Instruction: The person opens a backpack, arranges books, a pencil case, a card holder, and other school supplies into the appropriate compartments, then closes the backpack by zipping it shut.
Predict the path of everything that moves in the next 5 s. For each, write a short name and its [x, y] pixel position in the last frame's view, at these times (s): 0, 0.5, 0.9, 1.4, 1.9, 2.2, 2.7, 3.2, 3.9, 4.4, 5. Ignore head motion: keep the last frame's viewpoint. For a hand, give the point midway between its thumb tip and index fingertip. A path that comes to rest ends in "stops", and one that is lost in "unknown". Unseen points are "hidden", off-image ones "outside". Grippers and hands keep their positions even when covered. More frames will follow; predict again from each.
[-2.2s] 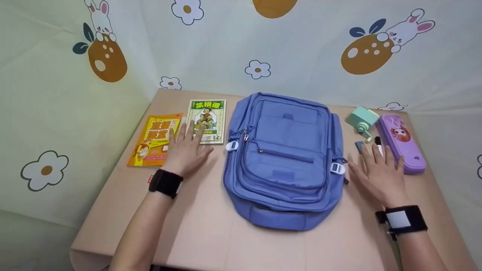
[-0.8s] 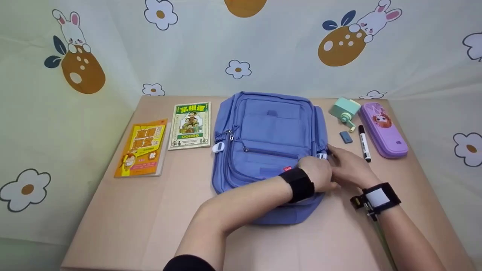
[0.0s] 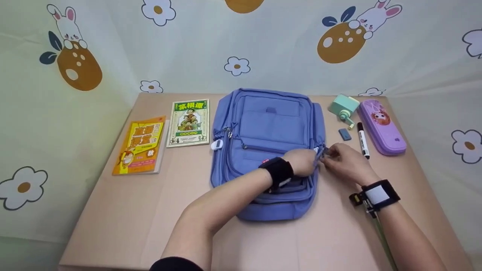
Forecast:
left hand: [310, 167] [308, 168] [308, 167] [311, 167] [308, 169] [307, 171] [314, 187] [303, 185] stops
right hand: [322, 159] [325, 156] [324, 155] [327, 162] [326, 166] [324, 170] [329, 173] [330, 175] [332, 183] [330, 187] [324, 193]

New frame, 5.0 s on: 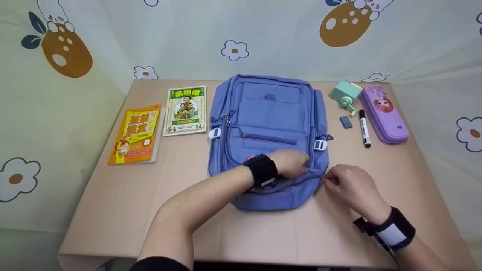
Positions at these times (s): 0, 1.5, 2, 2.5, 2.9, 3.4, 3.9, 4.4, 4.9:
left hand: [301, 173] [280, 177] [280, 177] [279, 181] [261, 186] [257, 177] stops
right hand: [324, 182] [325, 187] [312, 190] [306, 191] [307, 191] [308, 193] [302, 194] [289, 189] [278, 188]

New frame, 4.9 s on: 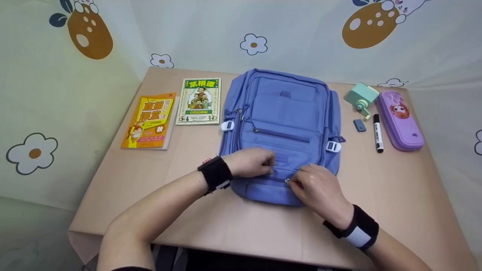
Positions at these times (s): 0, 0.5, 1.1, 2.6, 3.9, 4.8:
left hand: [268, 173] [247, 174] [244, 164] [244, 164] [244, 165] [263, 191]
right hand: [289, 185] [290, 186] [289, 187] [268, 175] [292, 182] [292, 182]

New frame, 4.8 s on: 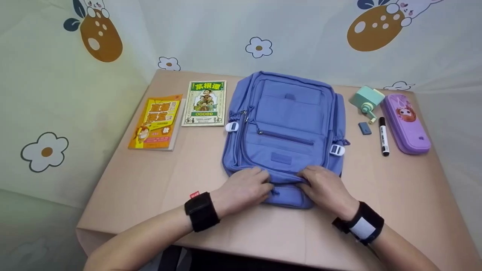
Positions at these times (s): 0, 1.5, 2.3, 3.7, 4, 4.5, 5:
left hand: [267, 192] [261, 188] [250, 187] [224, 178] [226, 178] [226, 177] [215, 164]
right hand: [296, 184] [297, 182] [290, 186] [274, 183] [253, 184] [254, 174] [255, 178]

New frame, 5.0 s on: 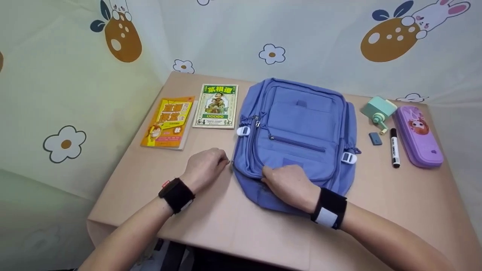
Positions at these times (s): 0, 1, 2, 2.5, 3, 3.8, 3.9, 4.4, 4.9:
left hand: [224, 165] [225, 163] [229, 147] [229, 141] [232, 129] [231, 127] [231, 126] [249, 173] [254, 169]
right hand: [262, 181] [245, 175] [246, 177] [246, 178] [246, 178] [246, 179] [248, 180] [267, 187] [294, 186]

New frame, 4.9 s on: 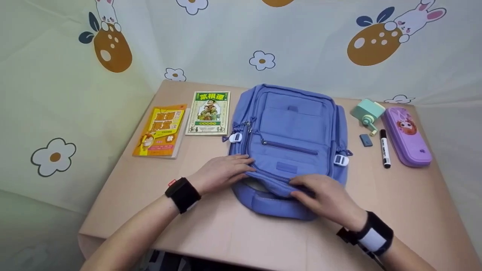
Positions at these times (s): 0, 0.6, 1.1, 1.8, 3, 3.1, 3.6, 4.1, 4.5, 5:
left hand: [248, 175] [249, 147] [251, 123] [252, 104] [236, 102] [222, 101] [198, 131] [201, 129] [200, 131] [194, 127]
right hand: [288, 191] [324, 174] [330, 156] [331, 139] [329, 135] [328, 135] [326, 137] stops

